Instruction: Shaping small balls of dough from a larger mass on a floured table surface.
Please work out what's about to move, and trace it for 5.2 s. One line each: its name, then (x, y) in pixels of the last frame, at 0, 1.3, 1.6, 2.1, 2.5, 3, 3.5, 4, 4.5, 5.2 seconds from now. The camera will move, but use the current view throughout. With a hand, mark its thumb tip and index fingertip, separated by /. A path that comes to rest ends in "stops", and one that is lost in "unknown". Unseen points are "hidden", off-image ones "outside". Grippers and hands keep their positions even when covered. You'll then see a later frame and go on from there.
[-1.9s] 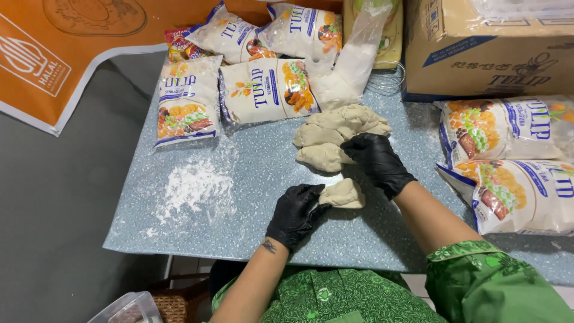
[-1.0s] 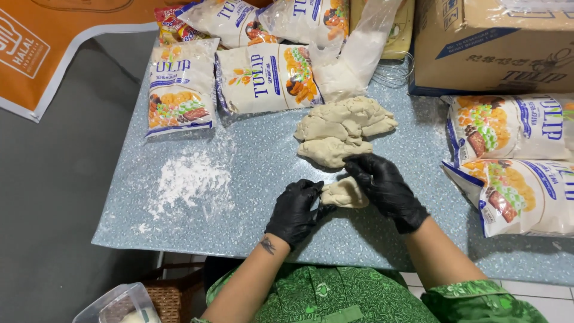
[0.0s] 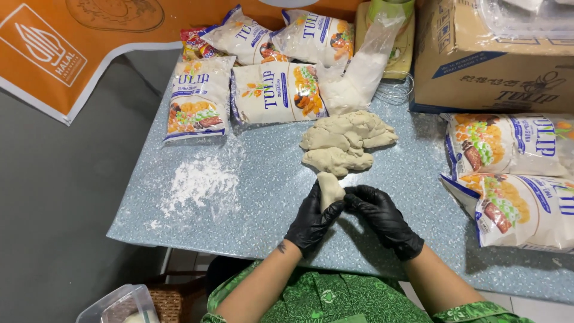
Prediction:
small dough piece: (330, 191) (337, 205) (333, 205) (333, 205) (344, 201) (339, 198) (335, 203) (339, 208) (344, 221) (343, 214)
left hand: (342, 203)/(328, 180) (343, 223)/(329, 182) (341, 217)/(336, 184) (341, 214)/(339, 184) (345, 207)/(348, 187) (344, 207)/(336, 186) (327, 216)/(319, 181) (322, 210)/(324, 196) (337, 236)/(333, 210) (350, 215)/(343, 189)
right hand: (346, 193)/(344, 186) (349, 195)/(342, 180) (339, 189)/(342, 190) (341, 191)/(340, 189) (347, 191)/(346, 193) (355, 189)/(344, 183) (358, 217)/(356, 195) (354, 214)/(352, 202) (360, 235)/(360, 209) (353, 224)/(351, 197)

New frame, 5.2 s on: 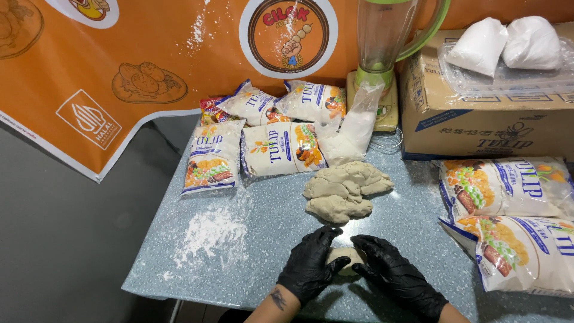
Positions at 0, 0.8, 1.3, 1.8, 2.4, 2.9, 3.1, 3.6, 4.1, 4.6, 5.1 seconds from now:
small dough piece: (344, 259) (338, 247) hidden hidden (326, 231) (327, 236) (328, 241) (332, 255) (317, 226) (336, 269) (315, 237)
left hand: (350, 260)/(342, 234) (351, 251)/(344, 234) (349, 251)/(330, 230) (350, 243)/(325, 206) (332, 200)/(311, 175) (330, 205)/(308, 179) (346, 240)/(325, 203) (349, 253)/(331, 215) (317, 192)/(295, 174) (353, 280)/(338, 236) (299, 219)/(293, 198)
right hand: (357, 270)/(353, 242) (385, 260)/(386, 231) (386, 260)/(386, 231) (386, 260)/(387, 230) (387, 259)/(388, 230) (388, 259)/(387, 230) (387, 260)/(387, 231) (389, 259)/(388, 231) (385, 257)/(385, 230) (386, 256)/(385, 228) (350, 250)/(350, 226)

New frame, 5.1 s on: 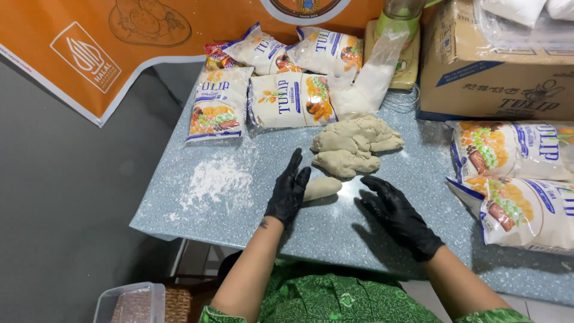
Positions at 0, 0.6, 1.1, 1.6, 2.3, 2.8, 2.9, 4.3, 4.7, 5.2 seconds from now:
small dough piece: (321, 188) (336, 205) (350, 207) (349, 216) (351, 216) (357, 220) (355, 221) (340, 225) (344, 223) (353, 224)
left hand: (306, 170)/(301, 150) (331, 217)/(329, 191) (341, 212)/(343, 196) (342, 225)/(343, 201) (331, 188)/(333, 165) (347, 201)/(341, 168) (344, 198)/(339, 171) (280, 191)/(273, 171) (321, 206)/(320, 185) (328, 200)/(330, 181)
right hand: (356, 202)/(357, 179) (343, 218)/(345, 187) (353, 206)/(352, 188) (357, 224)/(360, 205) (384, 178)/(353, 177) (373, 187)/(357, 174) (375, 183)/(360, 174) (374, 180)/(353, 204) (379, 166)/(362, 194) (392, 194)/(365, 175)

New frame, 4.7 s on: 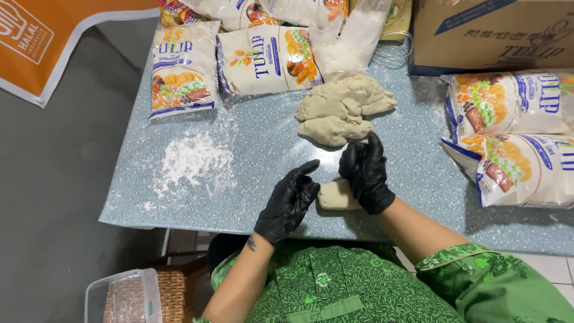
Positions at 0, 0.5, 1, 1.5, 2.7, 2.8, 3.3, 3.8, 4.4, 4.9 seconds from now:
small dough piece: (337, 196) (346, 196) (345, 197) (345, 198) (340, 199) (337, 197) (338, 196) (334, 195) (335, 182) (330, 173)
left hand: (313, 182)/(309, 158) (317, 170)/(318, 150) (338, 217)/(339, 174) (347, 209)/(345, 174) (298, 177)/(309, 160) (304, 190)/(324, 186) (309, 181)/(305, 167) (337, 215)/(335, 173) (333, 201)/(329, 163) (357, 199)/(371, 165)
right hand: (373, 132)/(354, 164) (389, 163)/(358, 144) (351, 220)/(352, 177) (346, 219)/(344, 180) (394, 165)/(358, 152) (381, 172)/(357, 151) (352, 172)/(351, 150) (340, 214)/(335, 181) (340, 206)/(339, 166) (365, 168)/(377, 134)

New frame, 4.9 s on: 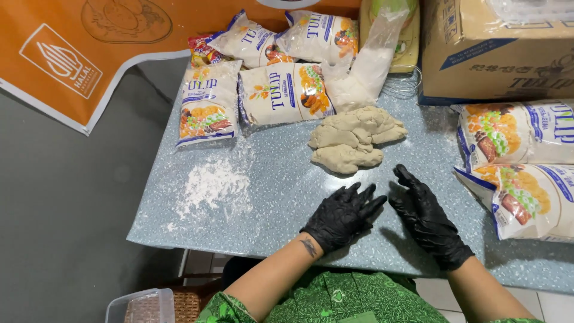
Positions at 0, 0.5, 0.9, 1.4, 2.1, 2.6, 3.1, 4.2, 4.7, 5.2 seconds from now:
small dough piece: (344, 201) (339, 191) (279, 136) (272, 137) (275, 147) stops
small dough piece: hidden hidden hidden hidden (355, 159) (350, 159) (353, 187) (340, 190) stops
left hand: (371, 228)/(384, 195) (344, 205)/(347, 171) (286, 138)/(267, 118) (303, 122)/(303, 108) (339, 160)/(309, 137) (351, 167)/(326, 142) (356, 201)/(343, 174) (356, 198)/(351, 179) (343, 190)/(342, 162) (343, 191)/(346, 164)
right hand: (379, 197)/(390, 164) (396, 203)/(394, 179) (391, 222)/(390, 176) (403, 198)/(398, 180) (389, 188)/(392, 165) (365, 161)/(378, 141) (354, 190)/(357, 160) (371, 164)/(371, 167) (348, 116)/(358, 103) (335, 116)/(340, 103)

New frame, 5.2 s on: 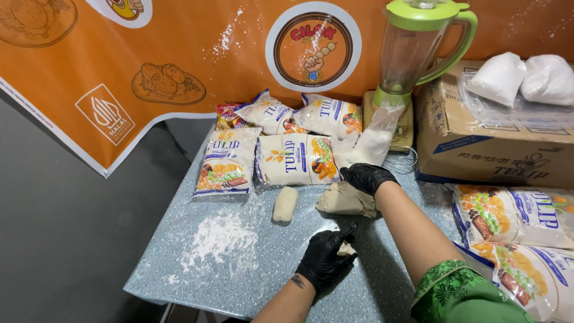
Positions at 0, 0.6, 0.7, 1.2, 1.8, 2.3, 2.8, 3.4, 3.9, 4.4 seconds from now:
small dough piece: (345, 249) (347, 247) (345, 243) (319, 237) (323, 233) (345, 231) (350, 253) (350, 269) (352, 249) (354, 231)
left hand: (350, 252)/(355, 226) (355, 248)/(357, 222) (360, 248)/(358, 224) (328, 231)/(319, 219) (322, 229)/(314, 215) (344, 236)/(339, 217) (350, 261)/(349, 245) (327, 232)/(322, 217) (299, 239)/(300, 226) (294, 239)/(296, 229)
right hand: (342, 181)/(346, 170) (337, 171)/(340, 173) (337, 168)/(340, 169) (383, 198)/(374, 188) (351, 246)/(341, 241) (342, 238)/(342, 221) (359, 260)/(358, 246) (343, 245)/(339, 245) (319, 248)/(333, 258) (304, 223)/(314, 224)

